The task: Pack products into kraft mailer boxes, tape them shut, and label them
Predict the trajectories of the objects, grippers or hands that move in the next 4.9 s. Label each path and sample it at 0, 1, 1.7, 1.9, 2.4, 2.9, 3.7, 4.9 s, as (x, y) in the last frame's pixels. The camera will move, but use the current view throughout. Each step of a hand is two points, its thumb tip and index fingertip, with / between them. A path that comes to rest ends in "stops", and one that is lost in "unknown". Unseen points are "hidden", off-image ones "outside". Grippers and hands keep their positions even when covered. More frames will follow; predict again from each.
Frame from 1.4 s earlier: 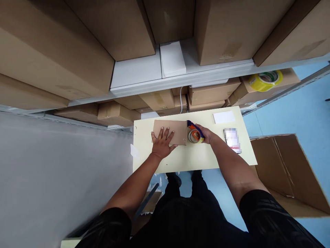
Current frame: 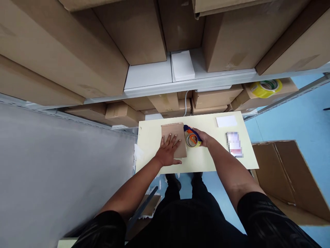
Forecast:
kraft mailer box: (174, 140) (172, 139) (171, 135) (174, 136) (170, 134) (173, 131) stops
orange and blue tape dispenser: (192, 137) (196, 144) (194, 158) (189, 151) (190, 134) (189, 162) (200, 164) (204, 146)
left hand: (181, 161)/(180, 140) (183, 156)/(179, 140) (184, 144)/(178, 130) (186, 147)/(178, 133) (178, 151)/(177, 134) (185, 145)/(178, 130) stops
right hand: (192, 128)/(190, 134) (198, 136)/(193, 140) (198, 150)/(192, 152) (195, 145)/(187, 145) (190, 125)/(189, 131) (195, 156)/(188, 156) (203, 152)/(198, 156) (205, 153)/(207, 152)

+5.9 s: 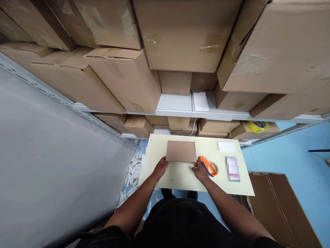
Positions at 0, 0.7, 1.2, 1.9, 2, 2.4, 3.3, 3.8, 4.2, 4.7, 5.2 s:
orange and blue tape dispenser: (208, 166) (204, 162) (207, 140) (170, 101) (169, 101) (175, 98) stops
left hand: (169, 161)/(169, 157) (169, 163)/(168, 159) (164, 169)/(163, 166) (153, 180)/(155, 179) (154, 180)/(155, 179) (157, 171)/(159, 169) (167, 166)/(167, 157) (165, 162)/(166, 155) (193, 154)/(196, 153) (222, 148)/(222, 149) (222, 147)/(222, 147)
right hand: (193, 168)/(193, 163) (206, 169)/(206, 165) (208, 147)/(211, 141) (174, 106)/(173, 100) (173, 106)/(173, 99) (194, 139)/(195, 134) (198, 166)/(196, 158) (196, 167)/(196, 159) (204, 173)/(203, 169) (219, 171)/(217, 170) (224, 170)/(222, 168)

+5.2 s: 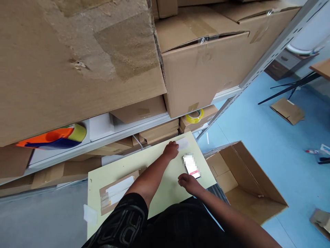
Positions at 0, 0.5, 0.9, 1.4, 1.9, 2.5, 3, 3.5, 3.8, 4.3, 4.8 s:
white shipping label: (181, 144) (181, 144) (184, 143) (191, 140) (198, 141) (185, 146) (144, 162) (120, 177) (116, 182) (107, 214) (118, 201)
left hand: (177, 151)/(178, 150) (177, 150)/(176, 151) (179, 143)/(181, 144) (184, 143)/(185, 139) (184, 144)/(185, 138) (169, 145)/(174, 152) (108, 184)/(115, 186) (60, 236)/(81, 217) outside outside outside
right hand: (179, 182)/(178, 181) (178, 178)/(178, 177) (185, 155)/(186, 147) (195, 138)/(195, 140) (205, 140)/(204, 144) (190, 158)/(187, 153) (144, 183)/(145, 175) (79, 217)/(90, 205) (44, 241)/(69, 211) outside outside

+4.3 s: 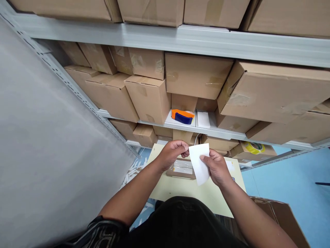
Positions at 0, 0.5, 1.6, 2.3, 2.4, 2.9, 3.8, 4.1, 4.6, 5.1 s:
white shipping label: (200, 163) (202, 161) (202, 165) (186, 156) (182, 155) (180, 166) (165, 160) (169, 165) (181, 166) (184, 166)
left hand: (188, 147)/(189, 151) (185, 149)/(185, 153) (193, 156)/(192, 161) (191, 164)/(192, 167) (190, 167)/(192, 169) (168, 171)/(168, 174) (116, 177)/(115, 180) (132, 165)/(133, 167) (171, 164)/(169, 165) (175, 164)/(177, 164)
right hand: (200, 156)/(199, 152) (205, 160)/(203, 157) (208, 169)/(202, 164) (196, 174)/(191, 166) (192, 168)/(190, 166) (188, 161)/(188, 166) (174, 164)/(175, 165) (179, 171)/(180, 168) (192, 169)/(191, 167) (193, 170)/(191, 168)

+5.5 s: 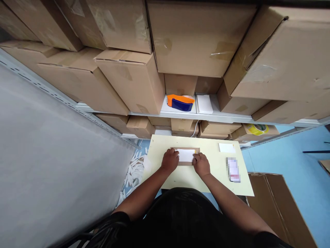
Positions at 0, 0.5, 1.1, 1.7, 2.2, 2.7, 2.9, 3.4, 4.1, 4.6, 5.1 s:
kraft mailer box: (186, 156) (185, 157) (187, 153) (266, 168) (329, 207) (311, 229) hidden hidden hidden hidden hidden
white shipping label: (186, 156) (185, 156) (189, 153) (271, 170) outside (312, 231) hidden hidden hidden hidden hidden
left hand: (177, 156)/(179, 155) (173, 160)/(171, 153) (176, 159)/(175, 150) (262, 167)/(255, 156) outside/(322, 180) (284, 177)/(276, 172) (254, 179)/(246, 175) (173, 229)/(171, 216) outside outside outside
right hand: (195, 159)/(192, 155) (198, 159)/(199, 157) (203, 161)/(202, 158) (300, 193)/(287, 186) outside (316, 213)/(305, 210) (293, 199)/(284, 196) (231, 198)/(225, 191) unknown

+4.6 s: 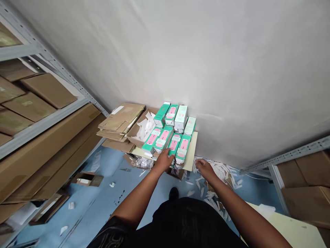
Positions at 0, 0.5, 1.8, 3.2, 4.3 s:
green and pink product box: (164, 137) (163, 135) (230, 180) outside outside
left hand: (173, 155)/(172, 149) (163, 146)/(162, 139) (222, 179)/(223, 171) outside outside
right hand: (196, 162)/(194, 162) (165, 144)/(167, 144) (238, 181)/(232, 180) outside outside

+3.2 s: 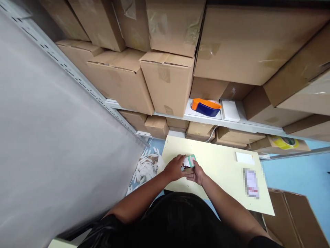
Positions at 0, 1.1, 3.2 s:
green and pink product box: (189, 164) (199, 159) hidden
left hand: (185, 173)/(188, 157) (195, 159)/(198, 152) (212, 173)/(201, 148)
right hand: (194, 160)/(188, 169) (200, 157)/(201, 163) (225, 143)/(223, 140)

